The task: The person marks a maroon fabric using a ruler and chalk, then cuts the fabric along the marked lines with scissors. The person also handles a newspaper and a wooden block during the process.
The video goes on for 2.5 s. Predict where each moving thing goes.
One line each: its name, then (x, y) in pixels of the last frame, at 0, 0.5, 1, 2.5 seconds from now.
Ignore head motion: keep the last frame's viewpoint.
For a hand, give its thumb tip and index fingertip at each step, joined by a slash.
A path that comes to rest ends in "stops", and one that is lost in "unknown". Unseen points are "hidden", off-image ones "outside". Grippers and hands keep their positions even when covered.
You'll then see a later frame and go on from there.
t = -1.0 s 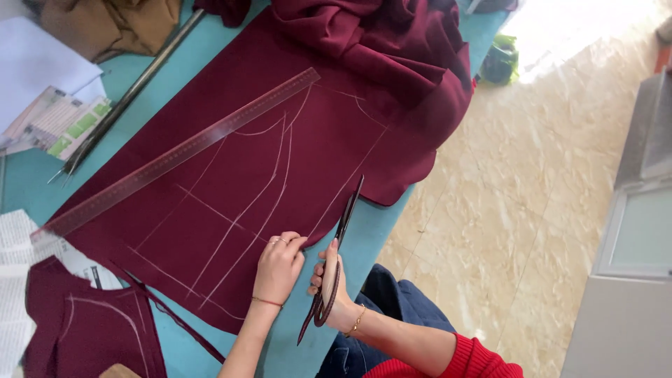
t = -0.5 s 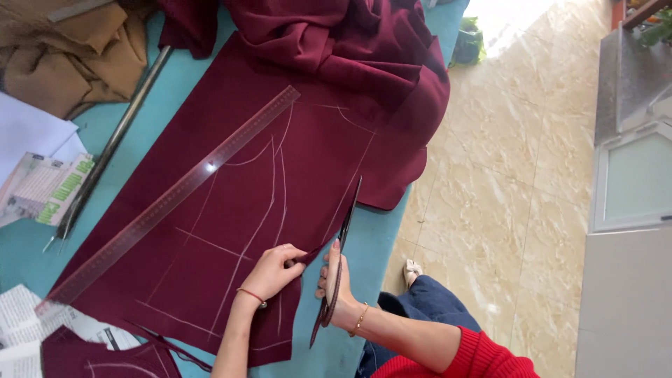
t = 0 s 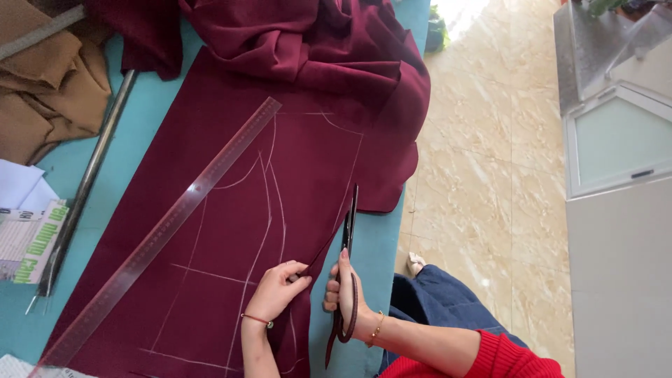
large black tailor's scissors: (345, 268) (342, 241) (346, 235) (355, 203)
right hand: (346, 250)/(334, 275) (344, 221)/(330, 245) (347, 216)/(335, 240) (355, 179)/(347, 205)

